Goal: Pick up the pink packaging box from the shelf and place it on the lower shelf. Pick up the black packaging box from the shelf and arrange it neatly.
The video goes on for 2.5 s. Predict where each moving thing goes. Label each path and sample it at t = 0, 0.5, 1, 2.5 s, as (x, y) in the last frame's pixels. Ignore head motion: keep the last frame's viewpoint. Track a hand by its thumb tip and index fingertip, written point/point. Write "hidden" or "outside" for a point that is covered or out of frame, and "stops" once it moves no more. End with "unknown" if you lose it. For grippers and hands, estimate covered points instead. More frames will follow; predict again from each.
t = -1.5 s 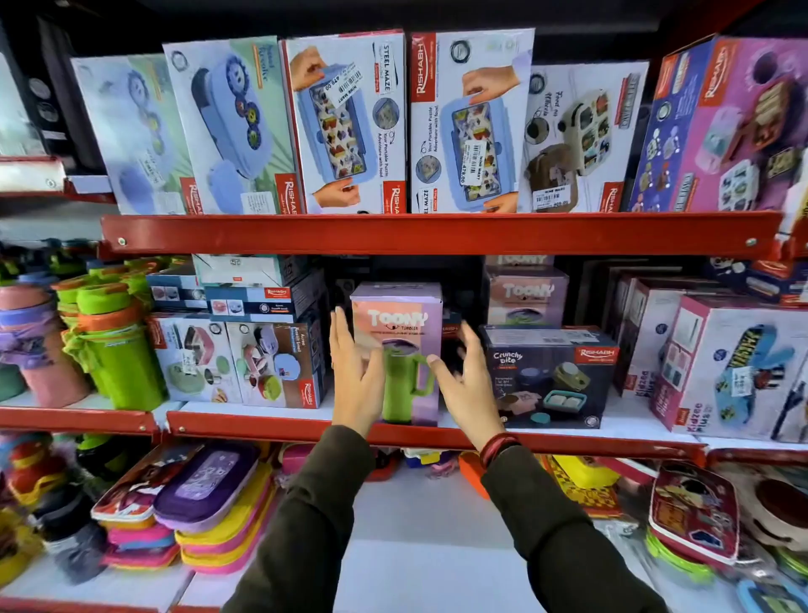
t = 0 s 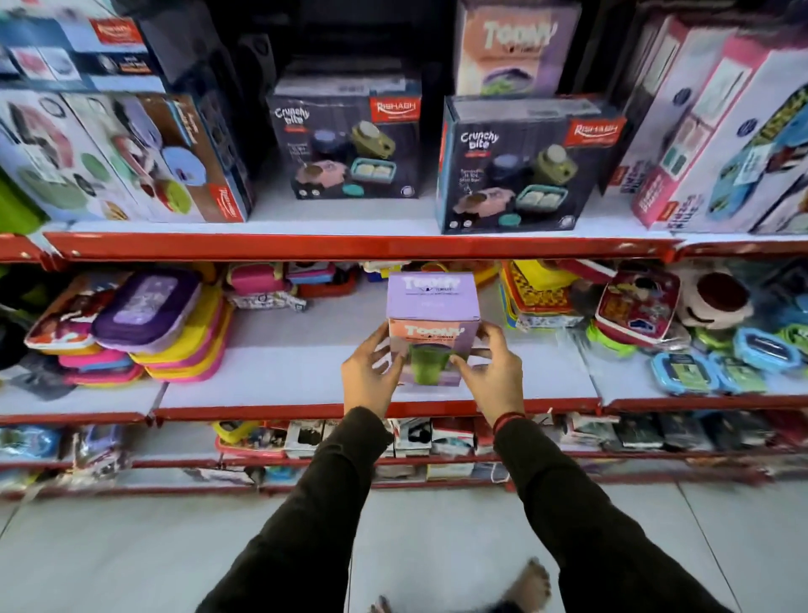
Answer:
black Crunchy Bite lunchbox carton: (526, 166) (526, 166) (526, 166) (404, 163)
left hand: (403, 356)/(389, 325) (406, 361)/(390, 333) (436, 218)/(429, 184) (321, 187)/(302, 155)
right hand: (452, 361)/(474, 325) (452, 361)/(475, 321) (535, 221)/(560, 182) (470, 187)/(504, 147)

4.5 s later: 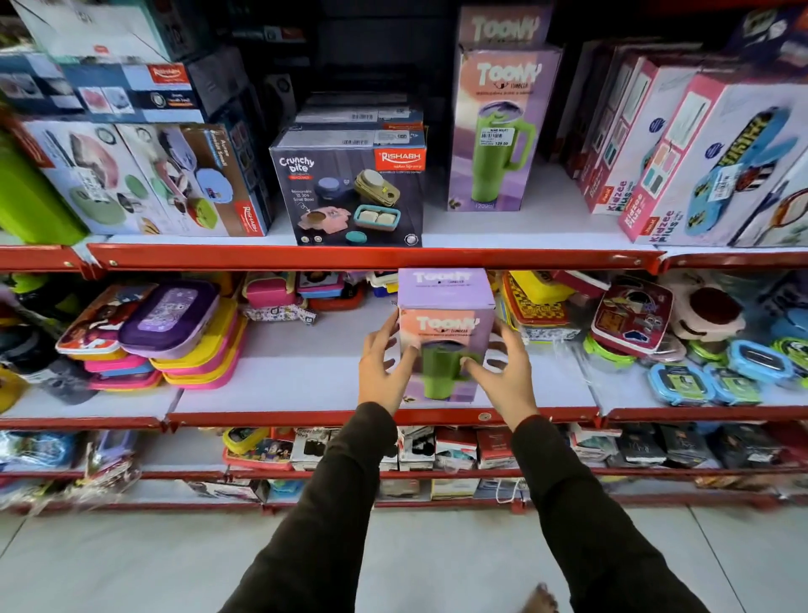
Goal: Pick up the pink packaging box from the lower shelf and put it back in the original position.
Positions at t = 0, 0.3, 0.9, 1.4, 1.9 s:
pink and purple Toony tumbler box: (444, 337) (470, 267) (486, 205) (520, 158) (515, 159)
left hand: (416, 343)/(398, 311) (432, 272)/(403, 221) (447, 205)/(418, 138) (484, 167)/(463, 105) (482, 164)/(459, 108)
right hand: (464, 363)/(486, 319) (490, 285)/(521, 244) (518, 207)/(553, 159) (540, 175)/(567, 135) (532, 175)/(559, 150)

